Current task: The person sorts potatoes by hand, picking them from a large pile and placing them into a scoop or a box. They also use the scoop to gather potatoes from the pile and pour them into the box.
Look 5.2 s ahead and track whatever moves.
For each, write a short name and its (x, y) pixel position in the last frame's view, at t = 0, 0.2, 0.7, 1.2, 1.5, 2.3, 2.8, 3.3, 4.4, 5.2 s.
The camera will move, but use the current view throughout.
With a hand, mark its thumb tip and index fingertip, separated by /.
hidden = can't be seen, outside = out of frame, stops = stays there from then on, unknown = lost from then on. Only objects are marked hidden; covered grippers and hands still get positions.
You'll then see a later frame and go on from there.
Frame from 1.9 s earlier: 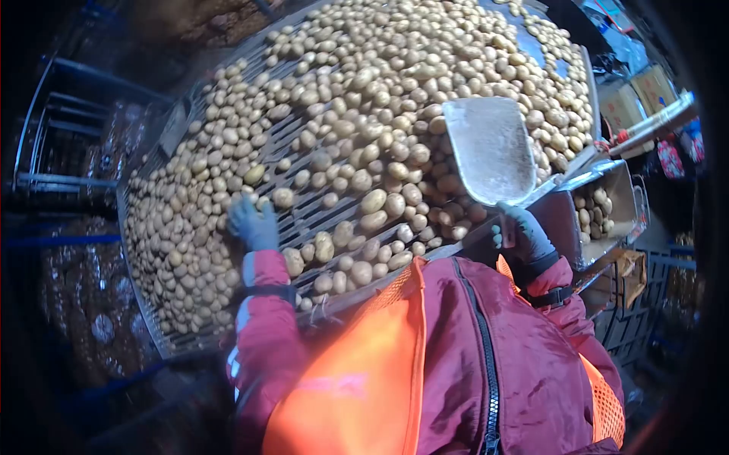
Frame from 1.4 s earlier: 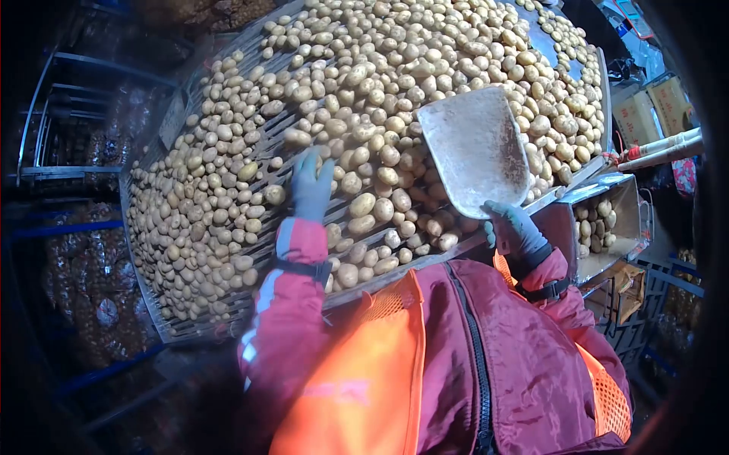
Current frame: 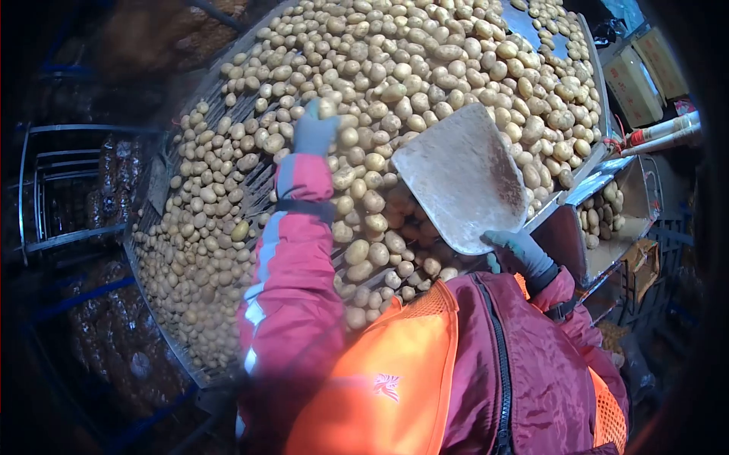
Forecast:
metal scoop: (461, 182) (462, 182) (462, 181) (469, 191) (496, 223) (413, 175) (257, 218) stops
pair of pale potatoes: hidden hidden (276, 141) (374, 153) (610, 202) hidden hidden hidden hidden hidden
left hand: (339, 120)/(329, 103) (312, 132)/(306, 118) (278, 139)/(273, 134) (359, 141)/(379, 137) (610, 210)/(610, 183) (404, 196)/(407, 188) (228, 230)/(211, 227) (536, 135)/(533, 113) (432, 144)/(420, 112) (437, 142)/(420, 107)
right hand: (485, 234)/(487, 249) (486, 238)/(486, 249) (486, 236)/(485, 245) (504, 254)/(500, 269) (513, 264)/(502, 256) (519, 231)/(505, 221) (566, 110)/(561, 109) (577, 141)/(575, 124) (599, 129)/(597, 121) (464, 62)/(470, 41)

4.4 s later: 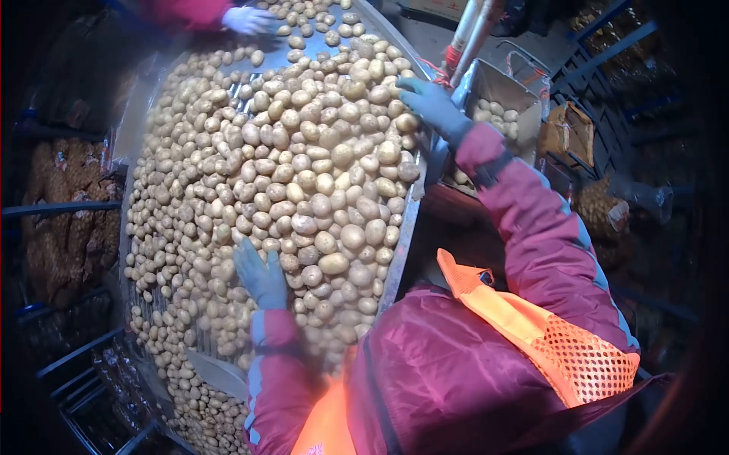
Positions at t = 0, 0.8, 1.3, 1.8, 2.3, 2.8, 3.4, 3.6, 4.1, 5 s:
right hand: (402, 96)/(398, 86) (240, 171)/(236, 141) (259, 156)/(256, 149) (249, 188)/(235, 175) (241, 156)/(231, 135) (305, 149)/(294, 124) (234, 147)/(236, 134) (225, 130)/(224, 117) (279, 87)/(282, 78) (334, 250)/(317, 242)

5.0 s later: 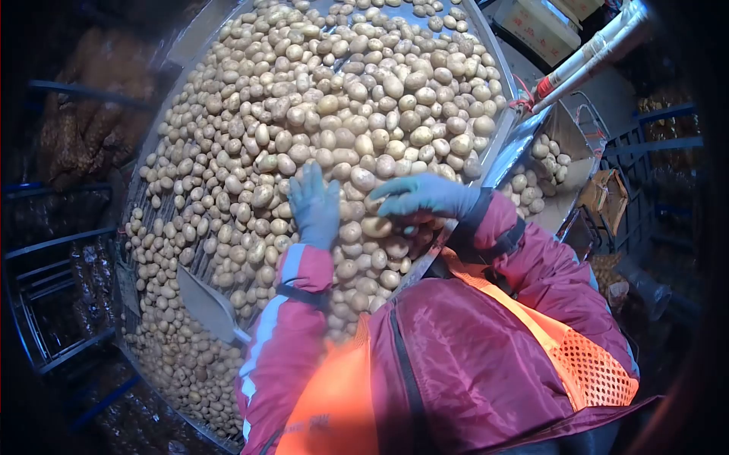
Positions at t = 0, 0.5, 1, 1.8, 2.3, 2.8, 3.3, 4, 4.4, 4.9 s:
metal scoop: (207, 305) (207, 305) (207, 305) (207, 305) (207, 305) (207, 305) (207, 305) (207, 305) (203, 312) (276, 270)
pale oval potato: hidden hidden hidden (364, 182) (512, 232) (634, 220) hidden hidden hidden hidden
left hand: (338, 187)/(314, 162) (333, 199)/(313, 175) (280, 219)/(265, 202) (364, 184)/(365, 184) (370, 212)/(356, 187) (348, 223)/(334, 201) (317, 268)/(303, 250) (218, 388)/(209, 388) (229, 354)/(216, 353) (239, 366)/(223, 361)
right hand: (396, 211)/(378, 199) (359, 131)/(351, 109) (453, 141)/(436, 137) (456, 214)/(440, 193) (503, 238)/(495, 244) (595, 214)/(590, 208) (431, 231)/(416, 229) (235, 322)/(248, 319) (223, 325)/(232, 329) (329, 312)/(325, 302)

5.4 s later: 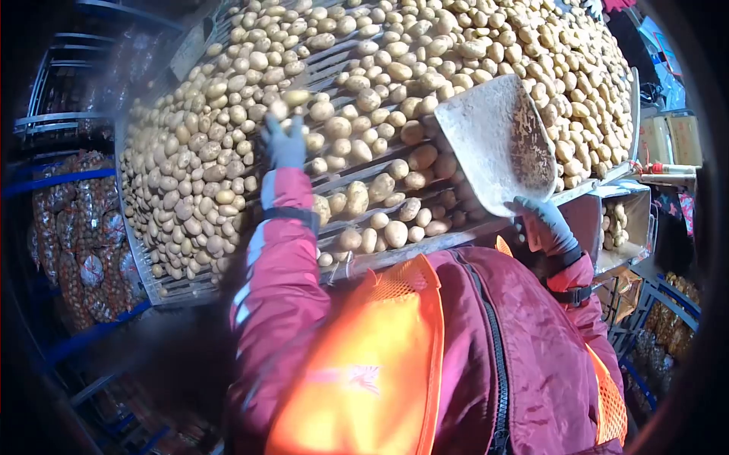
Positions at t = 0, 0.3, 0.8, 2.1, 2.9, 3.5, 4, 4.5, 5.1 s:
metal scoop: (499, 144) (497, 133) (469, 144) (459, 160) (475, 182) (498, 196) (505, 176) (556, 124) (523, 98)
small brown potato: hidden hidden hidden hidden hidden hidden (516, 208) (558, 163) (522, 133)
left hand: (299, 123)/(276, 116) (379, 158)/(360, 134) (312, 102)/(316, 89) (307, 139)/(311, 135) (391, 148)/(388, 138) (573, 175)/(582, 166) (564, 124)/(561, 111) (406, 75)/(396, 61) (403, 130)/(401, 126)
right hand: (521, 207)/(509, 208) (522, 186)/(509, 191) (495, 204)/(488, 188) (484, 218)/(479, 208) (494, 235)/(485, 222) (506, 236)/(501, 238) (511, 229)/(506, 225) (565, 177)/(554, 180) (542, 154)/(531, 155)

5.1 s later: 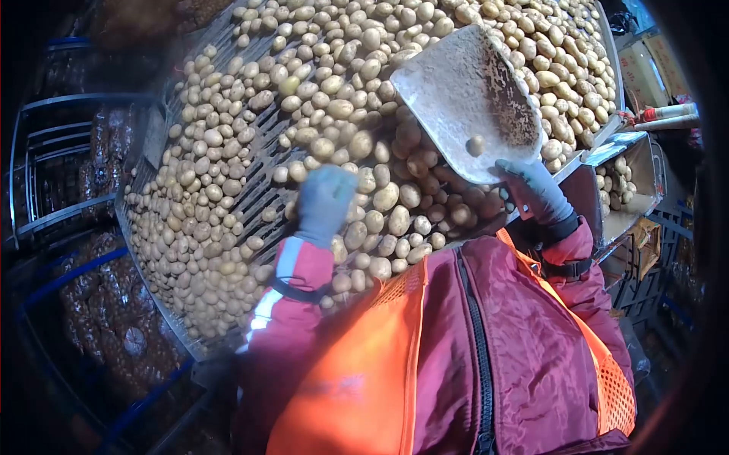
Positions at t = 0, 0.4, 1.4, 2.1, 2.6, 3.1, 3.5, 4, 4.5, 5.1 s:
metal scoop: (468, 105) (462, 107) (459, 134) (450, 128) (439, 131) (438, 130) (428, 130) (397, 132) (383, 131) (382, 129)
small brown potato: (476, 146) (468, 146) (473, 173) (453, 153) (444, 163) (442, 163) (433, 163) (406, 167) (395, 163) (394, 162)
small oval potato: hidden hidden hidden (470, 146) (458, 155) (455, 156) (447, 154) (418, 156) (406, 152) (403, 150)
small round potato: hidden hidden hidden hidden hidden (468, 157) (454, 170) (425, 172) (415, 166) (412, 163)
tiny tan potato: hidden hidden hidden hidden hidden hidden hidden hidden (248, 152) (388, 150)
left hand: (352, 182)/(349, 176) (341, 175)/(337, 159) (351, 114)/(344, 105) (295, 155)/(281, 139) (312, 114)/(313, 108) (355, 184)/(353, 171) (288, 167)/(286, 162) (286, 147)/(281, 132) (247, 160)/(243, 154) (246, 158)/(240, 154)
right hand: (504, 164)/(491, 167) (501, 162)/(489, 162) (499, 189)/(488, 175) (492, 179)/(483, 173) (482, 183)/(471, 165) (484, 180)/(474, 163) (478, 175)/(466, 161) (445, 174)/(440, 180) (435, 171)/(432, 165) (437, 167)/(437, 169)

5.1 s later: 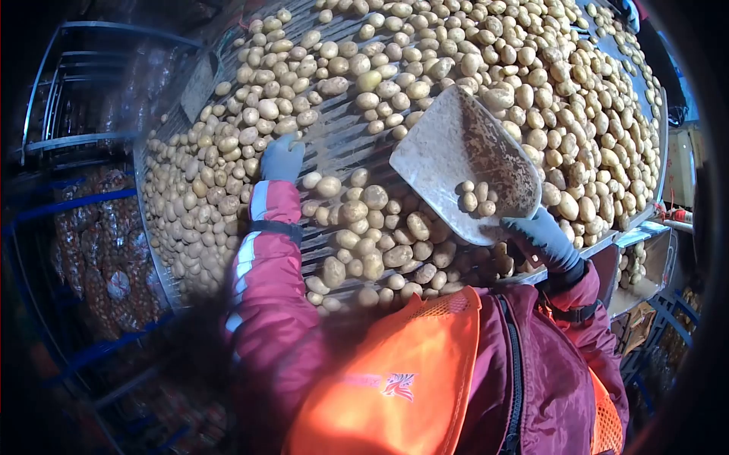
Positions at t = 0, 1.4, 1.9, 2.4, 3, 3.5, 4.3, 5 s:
metal scoop: (466, 165) (471, 165) (475, 159) (477, 159) (467, 174) (478, 186) (498, 209) (587, 284)
small brown potato: (468, 201) (472, 201) (474, 196) (476, 195) (465, 211) (475, 223) (485, 242) hidden
small round potato: (485, 208) (489, 208) (490, 204) (492, 203) (483, 219) (490, 233) (496, 256) hidden
tiny tan potato: (466, 188) (467, 187) (471, 181) (472, 180) (460, 195) (472, 209) (489, 228) hidden
handful of potatoes: hidden hidden hidden hidden hidden hidden (332, 123) (640, 260)
left hand: (303, 143)/(295, 136) (313, 128)/(297, 118) (356, 64)/(349, 58) (384, 93)/(376, 80) (293, 111)/(285, 93) (265, 172)/(266, 170) (333, 115)/(335, 101) (650, 256)/(646, 248)
right hand: (509, 220)/(505, 220) (509, 223)/(503, 209) (512, 215)/(504, 204) (507, 219)/(500, 213) (501, 237)/(496, 224) (500, 255)/(500, 254) (502, 276)/(502, 259) (574, 311)/(565, 316)

